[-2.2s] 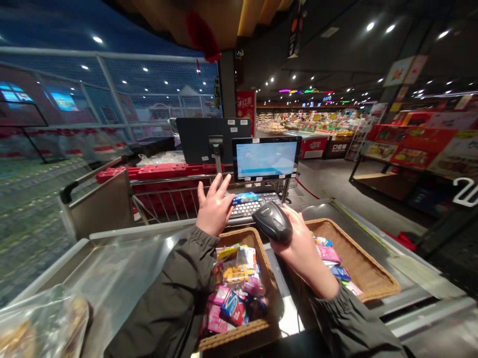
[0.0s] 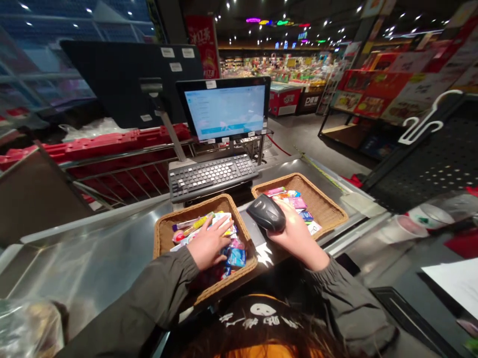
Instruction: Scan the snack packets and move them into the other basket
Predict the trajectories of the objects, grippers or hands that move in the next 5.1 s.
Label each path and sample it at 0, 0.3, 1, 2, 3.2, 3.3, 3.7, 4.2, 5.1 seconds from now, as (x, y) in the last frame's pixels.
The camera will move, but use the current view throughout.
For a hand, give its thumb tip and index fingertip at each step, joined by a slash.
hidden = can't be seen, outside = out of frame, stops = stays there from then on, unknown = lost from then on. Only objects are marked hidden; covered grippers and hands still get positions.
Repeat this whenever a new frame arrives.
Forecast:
black handheld barcode scanner: (267, 213) (329, 201) (349, 199) (336, 181) (241, 212) (242, 213) (238, 218) (219, 229) (231, 235)
slim brown snack packet: hidden hidden hidden (262, 158) (184, 173) (184, 174) (183, 191) (172, 229) hidden
left hand: (225, 259)/(230, 245) (271, 228)/(273, 216) (299, 222)/(301, 221) (259, 162)/(260, 161) (170, 179)/(170, 175) (170, 180)/(169, 176) (171, 197)/(170, 192) (168, 233)/(167, 231) (195, 244)/(196, 233)
right hand: (270, 228)/(264, 205) (319, 213)/(328, 192) (343, 209)/(349, 189) (321, 193)/(346, 157) (240, 230)/(232, 204) (241, 232)/(233, 206) (239, 236)/(231, 213) (224, 247)/(214, 230) (237, 251)/(228, 230)

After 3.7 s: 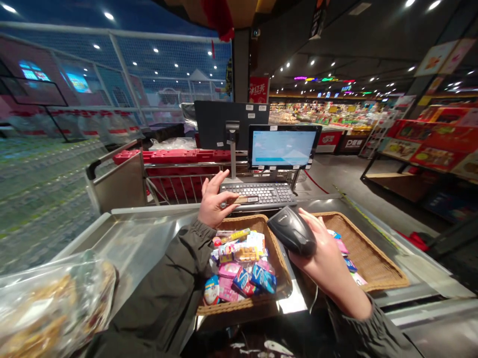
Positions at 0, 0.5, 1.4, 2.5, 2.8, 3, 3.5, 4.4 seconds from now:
black handheld barcode scanner: (292, 232) (268, 239) (274, 250) (407, 259) (397, 250) (377, 243) (315, 220) (265, 230)
slim brown snack packet: (246, 200) (222, 230) hidden hidden hidden hidden hidden hidden
flat pink snack packet: (334, 243) (334, 243) (334, 243) (337, 241) (340, 228) (326, 208) (257, 194) (229, 197)
left hand: (238, 202)/(237, 198) (219, 232)/(218, 231) (238, 249)/(240, 240) (331, 247)/(330, 232) (333, 234)/(328, 221) (316, 216)/(316, 200) (244, 206)/(245, 187) (216, 208)/(218, 190)
right hand: (291, 248)/(286, 226) (271, 256)/(265, 239) (278, 267)/(272, 244) (398, 263)/(408, 246) (387, 256)/(397, 238) (367, 249)/(380, 230) (304, 230)/(320, 199) (262, 246)/(258, 227)

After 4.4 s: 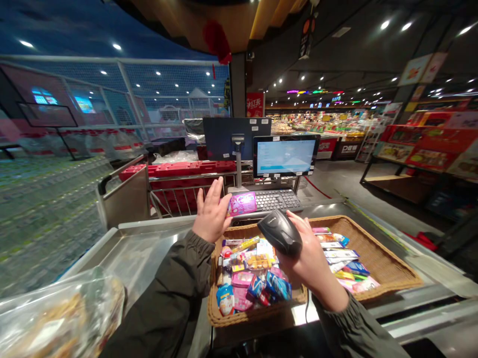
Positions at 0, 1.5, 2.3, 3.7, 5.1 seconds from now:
black handheld barcode scanner: (280, 233) (285, 251) (344, 252) (418, 244) (306, 229)
flat pink snack packet: (243, 204) (234, 235) (237, 257) hidden hidden
white and purple snack stick packet: hidden hidden hidden (311, 232) (266, 191)
left hand: (231, 215)/(232, 197) (231, 247)/(224, 237) (246, 274)/(239, 261) (330, 247)/(330, 243) (254, 193)/(256, 190)
right hand: (279, 248)/(274, 230) (284, 267)/(280, 242) (337, 266)/(340, 245) (407, 248)/(412, 232) (311, 243)/(303, 221)

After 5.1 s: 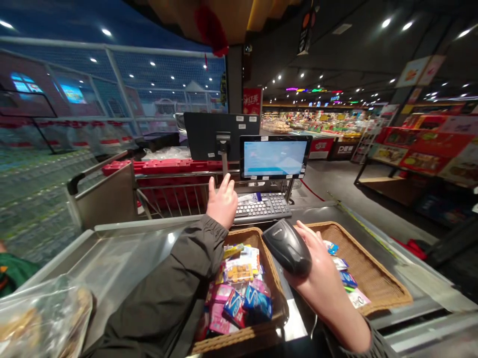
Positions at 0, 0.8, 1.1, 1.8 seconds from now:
black handheld barcode scanner: (287, 248) (285, 251) (286, 253) (385, 259)
white and purple snack stick packet: (249, 198) (247, 214) (244, 256) hidden
left hand: (234, 200)/(237, 197) (233, 214)/(235, 215) (235, 246)/(236, 244) (315, 258)/(313, 244)
right hand: (291, 265)/(283, 238) (288, 267)/(282, 246) (290, 268)/(282, 254) (375, 268)/(383, 248)

